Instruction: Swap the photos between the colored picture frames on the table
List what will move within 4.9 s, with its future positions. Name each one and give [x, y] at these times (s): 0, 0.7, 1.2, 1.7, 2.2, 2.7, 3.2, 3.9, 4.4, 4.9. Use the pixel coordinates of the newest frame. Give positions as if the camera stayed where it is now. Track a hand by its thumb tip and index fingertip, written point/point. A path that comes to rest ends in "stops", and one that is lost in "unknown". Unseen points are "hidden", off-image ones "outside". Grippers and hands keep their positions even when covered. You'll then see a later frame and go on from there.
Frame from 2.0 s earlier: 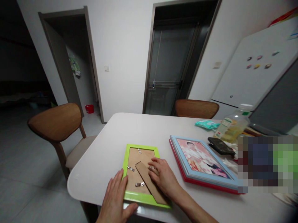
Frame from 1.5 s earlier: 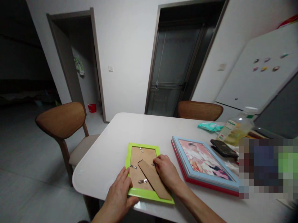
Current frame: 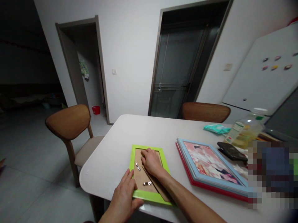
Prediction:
green picture frame: [150, 174] [156, 176] [156, 176] [153, 175] [155, 172] [156, 177] [154, 175] stops
brown backing board with stand: [146, 172] [144, 166] [122, 168] [116, 167] [109, 165] stops
girl photo with cream paper insert: hidden hidden [148, 169] [150, 170] [153, 163] [127, 167] [129, 166] [150, 175] [154, 171] [165, 173]
left hand: [137, 202]/[137, 192] [136, 179]/[134, 166] [115, 167]/[117, 167] unknown
right hand: [143, 157]/[142, 155] [148, 172]/[145, 163] [158, 177]/[155, 171] [169, 172]/[168, 156] [166, 166]/[161, 154] [172, 171]/[170, 162] [159, 169]/[157, 161] [158, 165]/[152, 162] [166, 160]/[156, 161] unknown

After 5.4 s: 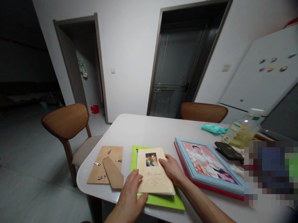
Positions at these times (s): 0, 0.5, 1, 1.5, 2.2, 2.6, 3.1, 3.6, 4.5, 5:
green picture frame: [153, 176] [153, 176] [153, 176] [153, 176] [149, 170] [149, 170] [150, 170] [149, 172] [149, 172] [147, 170]
brown backing board with stand: [107, 165] [107, 165] [109, 165] [126, 159] [148, 168] stops
left hand: [142, 194]/[143, 178] [144, 196]/[146, 183] [99, 197]/[101, 177] [119, 185]/[120, 171] [146, 202]/[146, 189] [145, 200]/[145, 188] [144, 199]/[145, 187] [143, 201]/[144, 185] [141, 202]/[143, 184] [137, 194]/[139, 177]
right hand: [159, 159]/[158, 156] [157, 162]/[160, 160] [115, 182]/[117, 171] [141, 177]/[135, 166] [157, 184]/[152, 178] [153, 198]/[146, 189] [160, 168]/[159, 171] [141, 171]/[138, 169] [141, 148]/[142, 148] unknown

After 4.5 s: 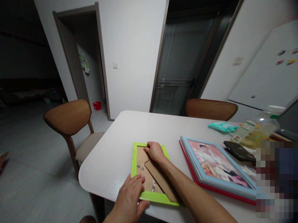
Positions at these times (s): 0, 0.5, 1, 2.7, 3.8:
green picture frame: [153, 172] [151, 170] [191, 157] [159, 130] [159, 130]
girl photo with cream paper insert: hidden hidden [201, 155] [160, 128] [160, 128]
left hand: [144, 202]/[146, 184] [140, 194]/[143, 176] [180, 172]/[166, 153] [143, 137]/[143, 130] [145, 122]/[154, 141]

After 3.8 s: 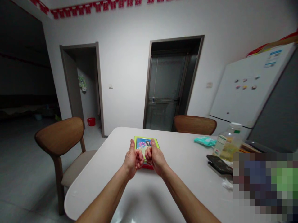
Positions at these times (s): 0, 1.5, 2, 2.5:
green picture frame: [146, 147] [155, 203] [154, 203] [153, 199]
brown backing board with stand: hidden [155, 204] [153, 203] [152, 198]
right hand: [149, 143]/[149, 156] [175, 204]/[167, 186] [174, 202]/[165, 186] [165, 170]/[163, 160]

